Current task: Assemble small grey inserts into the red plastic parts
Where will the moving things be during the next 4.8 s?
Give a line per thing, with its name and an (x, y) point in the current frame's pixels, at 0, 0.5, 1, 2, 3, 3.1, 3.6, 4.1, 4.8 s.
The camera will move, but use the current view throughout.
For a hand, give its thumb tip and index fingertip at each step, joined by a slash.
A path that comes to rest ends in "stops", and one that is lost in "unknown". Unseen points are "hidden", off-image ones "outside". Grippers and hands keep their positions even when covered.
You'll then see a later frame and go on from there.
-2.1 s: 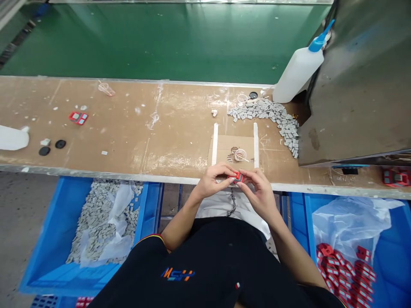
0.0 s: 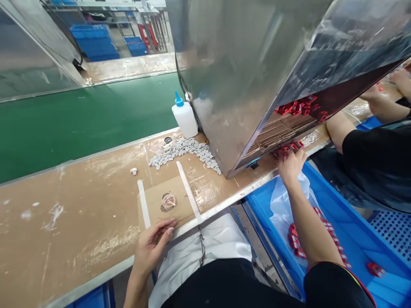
red plastic part: hidden hidden (273, 150) (159, 234) (173, 229) (173, 229) (173, 229) (169, 228) (165, 230)
thin glue stick: (171, 203) (171, 203) (171, 203) (172, 203) (179, 217) (178, 218) (173, 222) (172, 201) (170, 205)
left hand: (173, 231)/(174, 225) (170, 226)/(173, 221) (172, 236)/(178, 230) (167, 239)/(167, 225) (175, 228)/(175, 224) (175, 229)/(175, 224) (175, 228)/(175, 224) (174, 231)/(173, 219) (169, 235)/(168, 218)

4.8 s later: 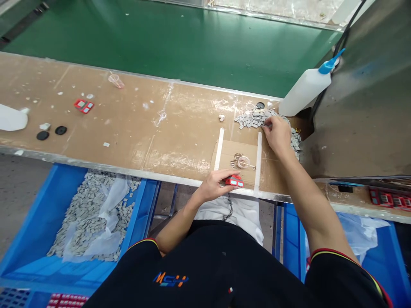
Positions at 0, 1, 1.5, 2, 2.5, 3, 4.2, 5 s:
red plastic part: (234, 181) (234, 185) (234, 189) (233, 188) (238, 182) (236, 184) (238, 184) (240, 186)
small grey insert: (263, 126) (262, 167) (240, 183) (237, 185) stops
left hand: (237, 187)/(241, 174) (235, 190)/(239, 177) (236, 193)/(238, 184) (235, 189)/(236, 186) (238, 191)/(240, 183) (238, 191)/(241, 178) (235, 190)/(239, 180) (235, 189)/(239, 185)
right hand: (263, 128)/(261, 125) (262, 164)/(262, 166) (242, 183)/(242, 188) (240, 188)/(237, 190) (239, 188)/(240, 181) (242, 186)/(241, 186) (240, 188)/(240, 183) (240, 189)/(235, 183)

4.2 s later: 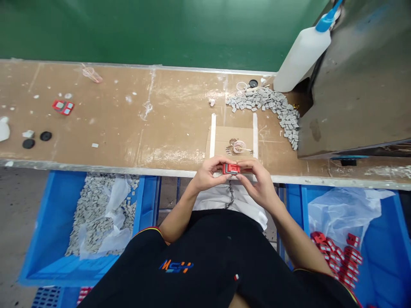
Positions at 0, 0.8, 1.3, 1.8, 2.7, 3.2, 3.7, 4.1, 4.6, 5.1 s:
red plastic part: (231, 169) (234, 171) (235, 170) (232, 173) outside hidden hidden hidden (405, 171) (405, 171)
red plastic part: hidden hidden hidden hidden hidden hidden hidden (408, 161) (233, 172) (232, 170)
left hand: (232, 176)/(235, 166) (232, 175)/(236, 171) (235, 175)/(240, 164) (235, 177)/(238, 170) (237, 173)/(234, 167) (239, 171)/(235, 166) (236, 173)/(236, 169) (236, 175)/(238, 172) (236, 179)/(238, 167) (235, 176)/(237, 166)
right hand: (237, 174)/(236, 169) (237, 174)/(232, 169) (241, 174)/(240, 171) (239, 176)/(240, 180) outside unknown

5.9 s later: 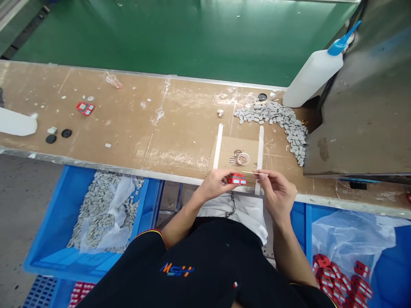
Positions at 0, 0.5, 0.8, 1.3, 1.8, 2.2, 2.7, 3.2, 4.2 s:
thin glue stick: (250, 172) (248, 175) (246, 176) (256, 164) (250, 161) stops
small grey insert: hidden hidden hidden hidden hidden (260, 120) (267, 154) (240, 182) (237, 183)
right hand: (259, 174)/(256, 172) (251, 178)/(247, 177) (251, 178)/(246, 179) (264, 162)/(260, 164) (261, 130)/(261, 131) (253, 119)/(262, 123) (267, 155)/(264, 153) (241, 179)/(240, 182) (243, 182)/(239, 187)

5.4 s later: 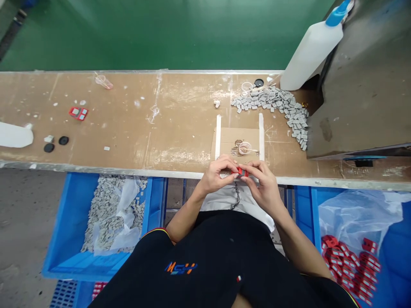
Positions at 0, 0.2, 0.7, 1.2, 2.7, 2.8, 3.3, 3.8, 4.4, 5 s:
red plastic part: (241, 172) (242, 174) (240, 172) (239, 173) outside outside outside hidden hidden hidden
red plastic part: hidden hidden hidden hidden hidden outside (272, 214) (251, 198) (237, 171) (239, 169)
thin glue stick: (252, 150) (252, 150) (252, 150) (252, 150) (252, 150) (252, 150) (252, 150) (252, 150) (251, 148) (258, 155)
left hand: (240, 175)/(237, 176) (240, 176)/(238, 177) (242, 180)/(244, 169) (241, 183)/(245, 172) (242, 174)/(241, 171) (246, 179)/(246, 177) (273, 235)/(287, 206) (257, 209)/(255, 190) (242, 176)/(240, 168) (243, 175)/(240, 167)
right hand: (242, 176)/(236, 167) (244, 177)/(237, 169) (246, 177)/(245, 175) (244, 180)/(244, 183) outside outside (272, 207)/(266, 217) (251, 184)/(247, 196) (251, 148)/(247, 150) (267, 152)/(263, 154)

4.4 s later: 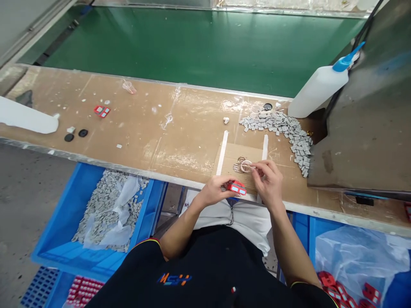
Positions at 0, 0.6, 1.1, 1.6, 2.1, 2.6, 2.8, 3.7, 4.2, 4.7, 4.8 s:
thin glue stick: (252, 167) (259, 176) (250, 183) (247, 185) (247, 184) (251, 166) (252, 171) stops
small grey insert: hidden hidden hidden hidden hidden hidden hidden (248, 190) (240, 188) (239, 190) (238, 191)
right hand: (252, 168)/(248, 168) (266, 175)/(263, 175) (256, 183)/(253, 184) (251, 187)/(247, 189) (251, 187)/(247, 189) (252, 170)/(249, 169) (266, 155)/(260, 153) (252, 187)/(248, 187) (242, 189)/(242, 195) (240, 195)/(238, 192) (240, 198)/(240, 187)

